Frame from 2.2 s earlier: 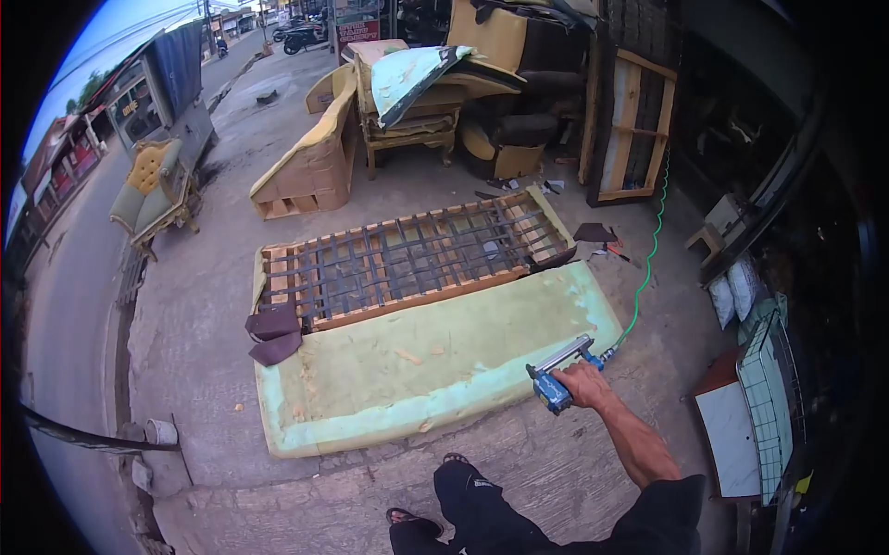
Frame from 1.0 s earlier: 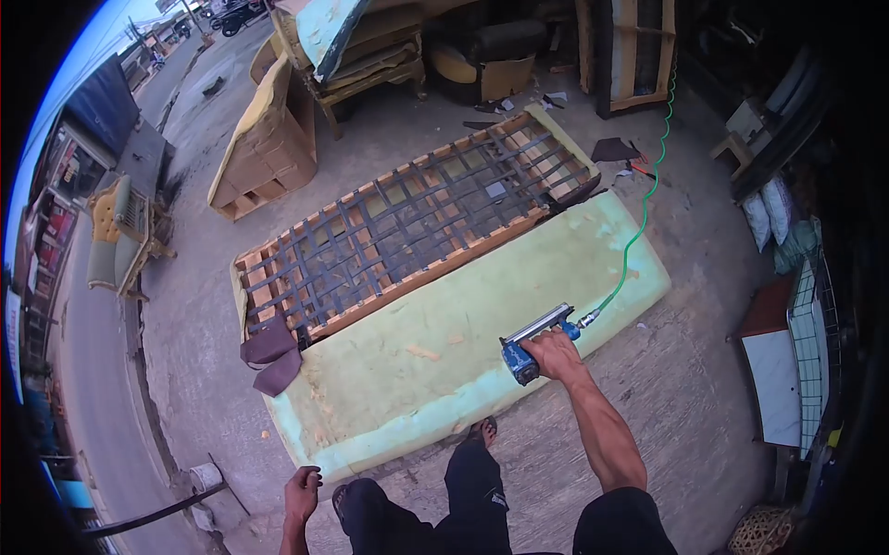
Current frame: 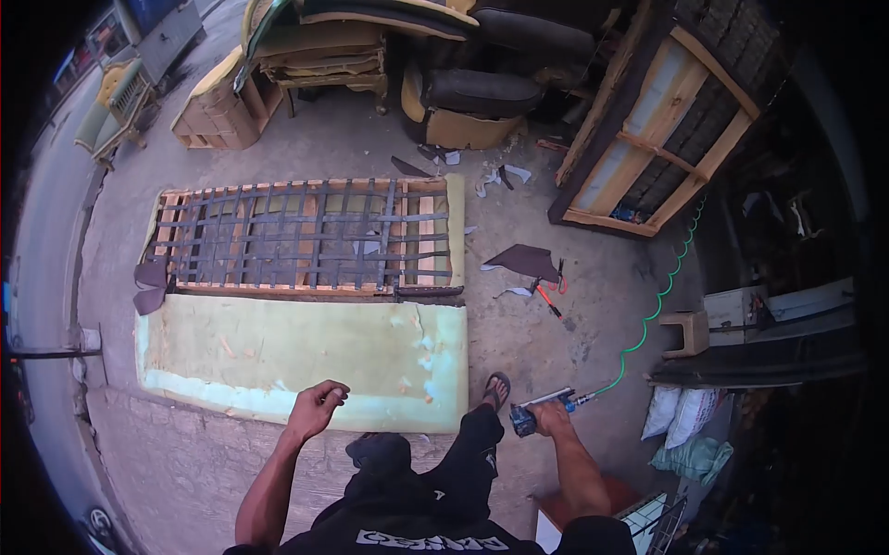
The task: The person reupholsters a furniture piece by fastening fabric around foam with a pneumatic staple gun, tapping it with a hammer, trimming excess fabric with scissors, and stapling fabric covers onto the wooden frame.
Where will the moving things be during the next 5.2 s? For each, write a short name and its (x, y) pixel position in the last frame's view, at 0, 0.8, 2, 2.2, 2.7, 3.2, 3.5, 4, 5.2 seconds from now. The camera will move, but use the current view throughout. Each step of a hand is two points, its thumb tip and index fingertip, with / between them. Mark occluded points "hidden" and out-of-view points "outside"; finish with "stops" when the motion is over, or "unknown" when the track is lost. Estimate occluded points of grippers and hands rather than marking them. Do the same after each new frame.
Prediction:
blue pneumatic staple gun with green hose: (536, 413) (506, 235) (485, 273) (485, 273) (485, 273) hidden hidden hidden hidden
wooden sofa frame with foam and webbing: (306, 297) (306, 297) (365, 304) (364, 306) (353, 311) (350, 301) (357, 303) stops
left hand: (340, 392)/(346, 391) (474, 359)/(477, 361) (459, 355)/(451, 348) (458, 356)/(450, 348) (464, 356)/(453, 348) (463, 331)/(455, 324) (466, 327)/(459, 321) (465, 328)/(460, 321) (467, 330)/(466, 323)
right hand: (535, 424)/(529, 412) (518, 245)/(510, 234) (442, 278)/(440, 271) (440, 276)/(438, 270) (446, 270)/(443, 265) (449, 262)/(445, 257) (448, 261)/(445, 257) (449, 263)/(445, 258) (466, 212)/(462, 212)

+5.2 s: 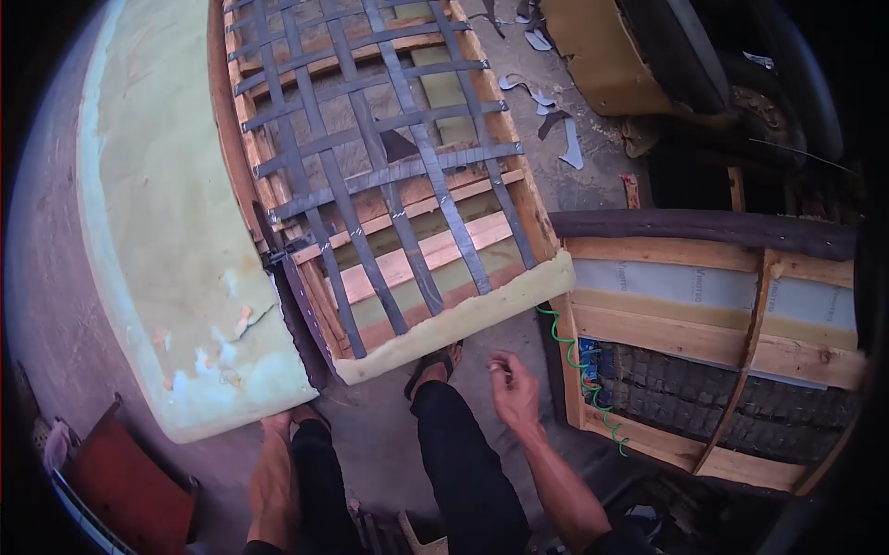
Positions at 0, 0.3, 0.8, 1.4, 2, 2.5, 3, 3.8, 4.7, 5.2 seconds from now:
wooden sofa frame with foam and webbing: (257, 173) (284, 183) (297, 155) (305, 156) (291, 100) outside stops
left hand: (259, 391)/(269, 388) (339, 409)/(335, 414) (468, 322)/(464, 306) (477, 334)/(475, 315) (532, 337)/(517, 313) unknown
right hand: (494, 366)/(494, 355) (518, 343)/(520, 336) (508, 286)/(509, 271) (558, 339)/(556, 340) (665, 470)/(656, 465) unknown

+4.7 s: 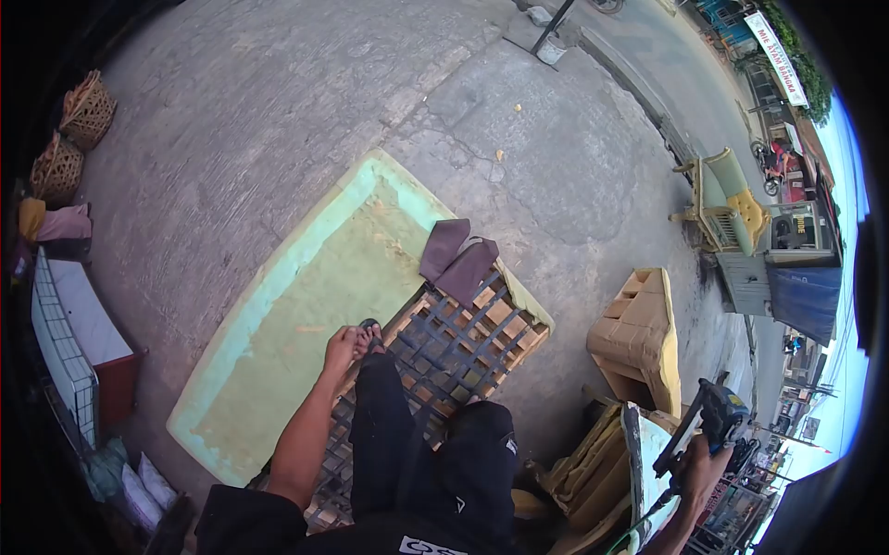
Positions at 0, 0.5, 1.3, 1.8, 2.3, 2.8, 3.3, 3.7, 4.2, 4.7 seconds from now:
blue pneumatic staple gun with green hose: (711, 420) (544, 280) (509, 297) (485, 291) (481, 295) (461, 293) (463, 292) (446, 294) (447, 294) (501, 274)
left hand: (353, 330)/(362, 332) (444, 287)/(449, 290) (459, 288)/(457, 289) (459, 300)/(464, 305) (454, 300)/(453, 306) (459, 316)/(457, 320) (456, 297)/(457, 305) (461, 316)/(460, 316) (456, 310)/(456, 307) (483, 288)/(485, 266)
right hand: (702, 435)/(706, 429) (538, 285)/(541, 285) (504, 305)/(504, 302) (479, 299)/(479, 296) (475, 302)/(479, 302) (459, 301)/(462, 301) (459, 300)/(462, 293) (451, 305)/(451, 294) (449, 302)/(452, 294) (495, 281)/(495, 281)

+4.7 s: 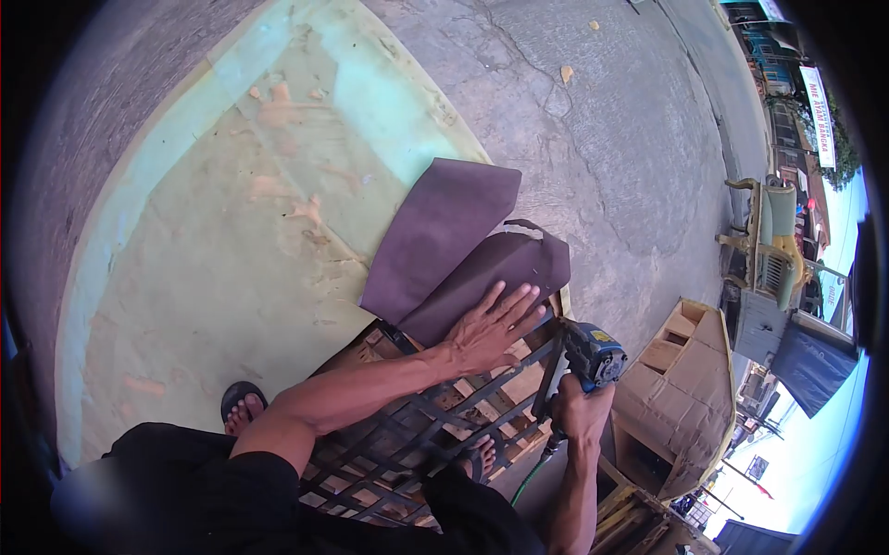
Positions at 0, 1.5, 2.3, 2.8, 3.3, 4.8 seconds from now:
blue pneumatic staple gun with green hose: (588, 358) (568, 285) (568, 277) (548, 293) (541, 299) (478, 333)
left hand: (521, 360)/(541, 309) (519, 311)/(520, 305) (522, 313)/(522, 307) (512, 325)/(513, 318) (517, 341)/(518, 321) (484, 381)/(487, 353)
right hand: (571, 375)/(569, 370) (555, 307)/(553, 311) (558, 299)/(553, 299) (540, 311)/(539, 309) (535, 324)/(534, 314) (467, 355)/(478, 339)

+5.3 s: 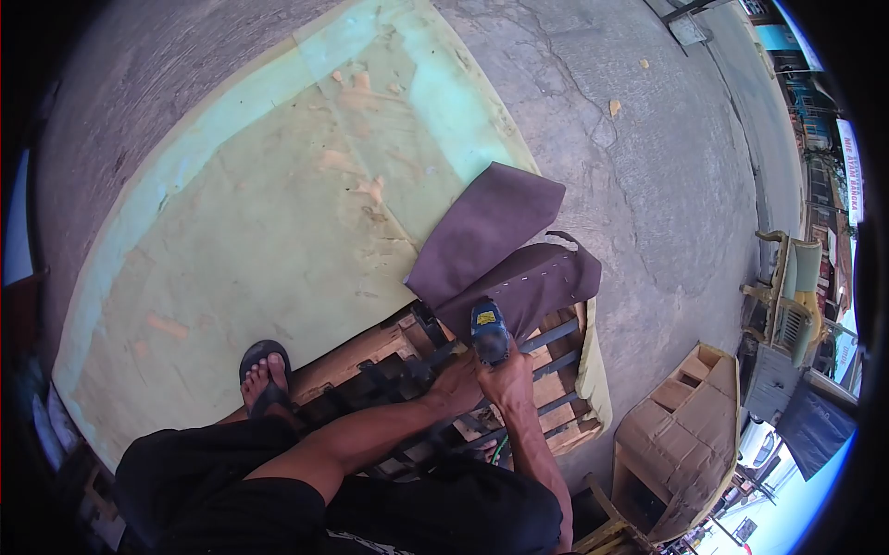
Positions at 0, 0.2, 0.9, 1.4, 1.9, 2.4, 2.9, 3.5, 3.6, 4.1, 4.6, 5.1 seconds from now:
blue pneumatic staple gun with green hose: (488, 333) (486, 332) (473, 341) (456, 347) (480, 337) (488, 334) (515, 350) (517, 343) (519, 339) (569, 376) (573, 394) (567, 395)
left hand: (483, 390)/(493, 367) (477, 399)/(492, 364) (493, 382)/(502, 357) (491, 373)/(501, 344) (485, 379)/(494, 356) (487, 389)/(490, 369) (487, 387)/(495, 356) (472, 390)/(485, 366) (475, 388)/(488, 367) (519, 408)/(519, 372) (525, 412)/(507, 389) (522, 408)/(506, 384)
right hand: (484, 359)/(496, 340) (478, 354)/(492, 340) (469, 361)/(492, 342) (458, 376)/(475, 343) (472, 360)/(489, 342) (481, 353)/(490, 343) (500, 363)/(505, 366) (504, 359)/(503, 360) (506, 355)/(505, 357) (561, 391)/(556, 362) (562, 406)/(556, 385) (557, 406)/(553, 385)

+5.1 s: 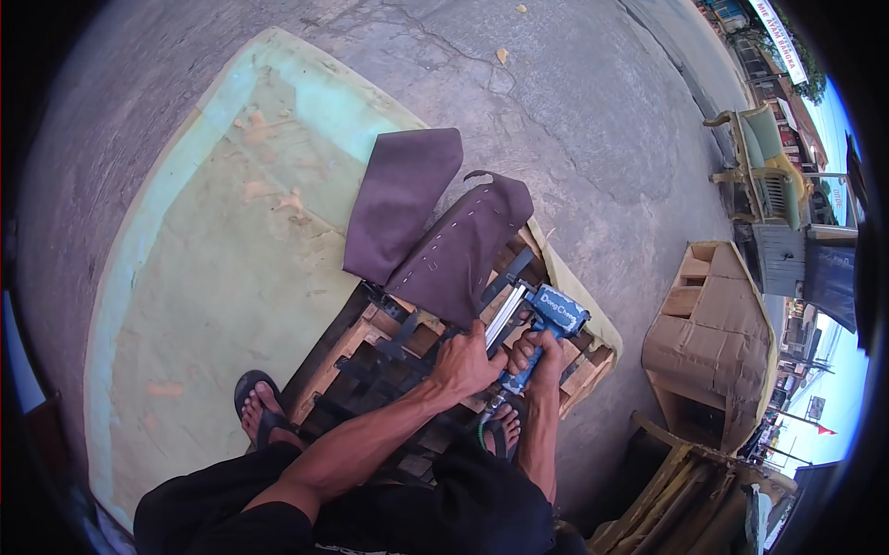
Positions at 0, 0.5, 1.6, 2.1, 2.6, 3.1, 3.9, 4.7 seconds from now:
blue pneumatic staple gun with green hose: (542, 319) (555, 355) outside outside hidden hidden hidden hidden
left hand: (500, 350)/(476, 332) (524, 383)/(509, 370) outside outside unknown
right hand: (534, 333)/(523, 314) (550, 363)/(547, 361) outside unknown

